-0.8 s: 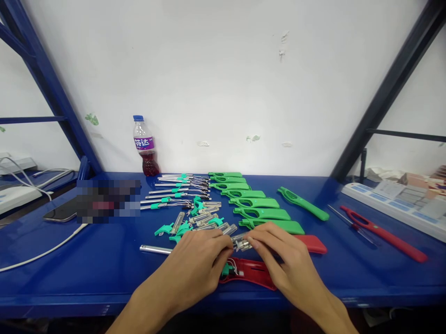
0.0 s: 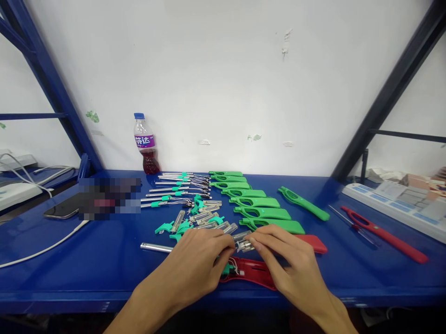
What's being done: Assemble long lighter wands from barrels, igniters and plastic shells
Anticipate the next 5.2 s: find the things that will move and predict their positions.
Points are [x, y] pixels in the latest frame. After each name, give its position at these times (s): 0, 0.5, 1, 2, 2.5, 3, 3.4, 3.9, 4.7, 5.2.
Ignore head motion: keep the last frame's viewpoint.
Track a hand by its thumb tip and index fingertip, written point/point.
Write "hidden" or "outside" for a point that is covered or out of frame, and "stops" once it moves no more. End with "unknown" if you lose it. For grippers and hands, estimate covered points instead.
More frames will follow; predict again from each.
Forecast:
clear fuel cartridge: [245, 245] [245, 245] [245, 245] [246, 248] [246, 245] [247, 246] [245, 243] [263, 258] [252, 259] [247, 260]
left hand: [231, 248]/[232, 260] [231, 249]/[232, 262] [231, 250]/[231, 264] [232, 252]/[234, 265] [233, 248]/[236, 259] [234, 249]/[237, 262] [233, 258]/[236, 249] [225, 283]/[226, 265] [221, 281]/[228, 272] [214, 282]/[225, 270]
right hand: [257, 243]/[246, 242] [256, 243]/[246, 243] [257, 244]/[246, 243] [256, 245]/[245, 246] [258, 240]/[247, 241] [259, 242]/[247, 243] [254, 239]/[244, 243] [256, 259]/[252, 255] [258, 259]/[244, 257] [255, 259]/[242, 257]

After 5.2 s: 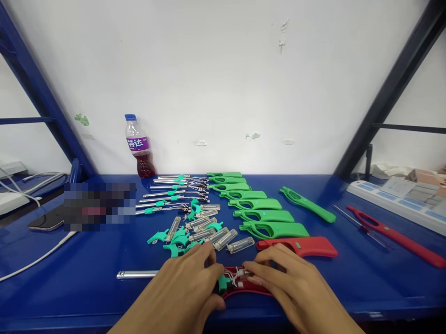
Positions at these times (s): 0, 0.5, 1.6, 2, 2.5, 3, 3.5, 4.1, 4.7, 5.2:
red plastic cover shell: [395, 236] [395, 236] [395, 236] [395, 236] [395, 236] [395, 236] [395, 236] [395, 236] [396, 236] [349, 253]
left hand: [212, 297]/[224, 283] [211, 300]/[234, 284] [213, 293]/[233, 288] [213, 289]/[231, 295] [212, 289]/[237, 288] [212, 290]/[235, 286] [211, 288]/[240, 290] [211, 290]/[237, 286] [218, 280]/[233, 281] [197, 260]/[204, 250]
right hand: [257, 271]/[243, 269] [257, 275]/[239, 270] [260, 275]/[242, 272] [258, 275]/[241, 271] [258, 276]/[243, 273] [258, 278]/[240, 271] [256, 276]/[242, 272] [271, 268]/[260, 269] [400, 240]/[393, 235] unknown

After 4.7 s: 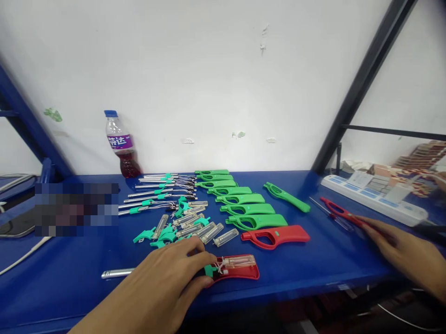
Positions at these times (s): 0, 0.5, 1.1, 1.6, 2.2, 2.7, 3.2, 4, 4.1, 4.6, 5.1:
red lighter body with metal barrel: [215, 271] [208, 271] [197, 275] [202, 275] [203, 274] [204, 274] [209, 283] [218, 263] [218, 263] [223, 264] [227, 260]
red plastic cover shell: [355, 220] [319, 236] [240, 270] [221, 271] [219, 270] [221, 270] [227, 277] [236, 267] [236, 267] [241, 270] [252, 271]
left hand: [204, 271]/[218, 270] [183, 253]/[191, 244] [167, 245]/[187, 244] [173, 261]/[189, 260] [175, 263]/[183, 273] [172, 262]/[180, 276] [178, 280]/[186, 286] [172, 246]/[177, 247] [177, 247]/[183, 251] [184, 242]/[204, 247] [191, 239]/[213, 238]

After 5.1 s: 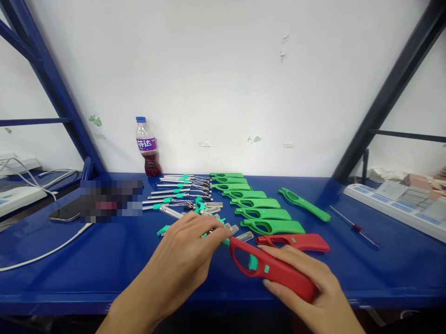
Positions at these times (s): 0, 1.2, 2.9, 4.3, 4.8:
red lighter body with metal barrel: [244, 259] hidden [235, 227] [226, 261] [238, 261]
red plastic cover shell: [272, 270] hidden [265, 259] hidden hidden
left hand: [211, 236]/[232, 236] [202, 224]/[222, 235] [233, 224]/[244, 237] [218, 273]/[228, 253] [240, 274]/[237, 255]

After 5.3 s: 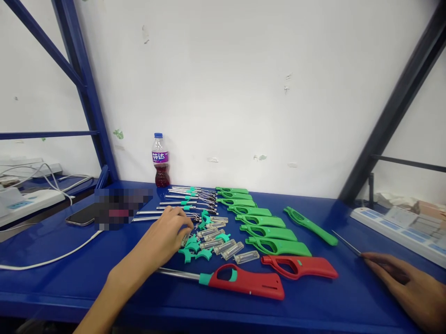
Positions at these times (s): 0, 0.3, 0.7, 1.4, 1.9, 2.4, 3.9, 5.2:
red lighter body with metal barrel: [230, 278] [230, 278] [230, 278] [230, 278] [230, 278] [230, 278] [267, 285] [267, 286]
screwdriver with translucent purple handle: [362, 255] [362, 255] [362, 255] [362, 256] [363, 256] [386, 256] [391, 256] [388, 256]
left hand: [189, 225]/[192, 232] [193, 227]/[192, 234] [190, 228]/[191, 233] [195, 235]/[194, 223] [186, 221]/[190, 229] [190, 244]/[206, 241] [257, 264]/[262, 265] [260, 269]/[266, 270]
right hand: [368, 259]/[363, 257] [366, 261]/[362, 258] [365, 260]/[363, 258] [368, 261]/[364, 259] [368, 259]/[364, 259] [392, 261]/[387, 255] [397, 259]/[382, 251] [394, 259]/[380, 252]

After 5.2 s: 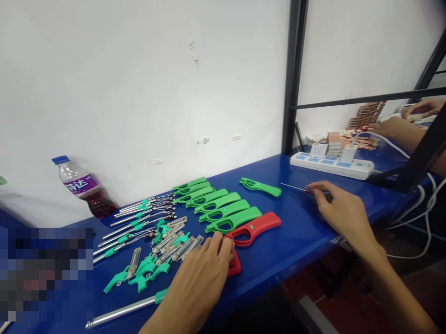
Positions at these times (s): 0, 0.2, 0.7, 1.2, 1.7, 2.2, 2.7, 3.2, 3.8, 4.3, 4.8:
red lighter body with metal barrel: [233, 264] [233, 265] [234, 266] [209, 278] [191, 270] [189, 276] [182, 282] [181, 281] [176, 292] [179, 288] [178, 288]
screwdriver with translucent purple handle: [309, 191] [309, 191] [308, 191] [308, 191] [309, 192] [308, 192] [309, 192] [310, 192] [320, 185] [203, 225] [202, 226]
left hand: [220, 256]/[228, 252] [223, 253]/[226, 254] [222, 257]/[227, 258] [234, 259]/[231, 265] [237, 271]/[234, 271] [230, 287]/[238, 265] [225, 285]/[231, 269] [222, 285]/[231, 267] [219, 280]/[227, 269] [211, 272]/[217, 259] [211, 272]/[217, 259]
right hand: [315, 190]/[307, 188] [315, 191]/[307, 189] [315, 191]/[307, 189] [315, 191]/[307, 189] [316, 191]/[307, 189] [315, 192]/[307, 190] [313, 192]/[307, 190] [315, 192]/[308, 190] [322, 162]/[329, 138] [196, 226]/[193, 225] [195, 227]/[190, 226]

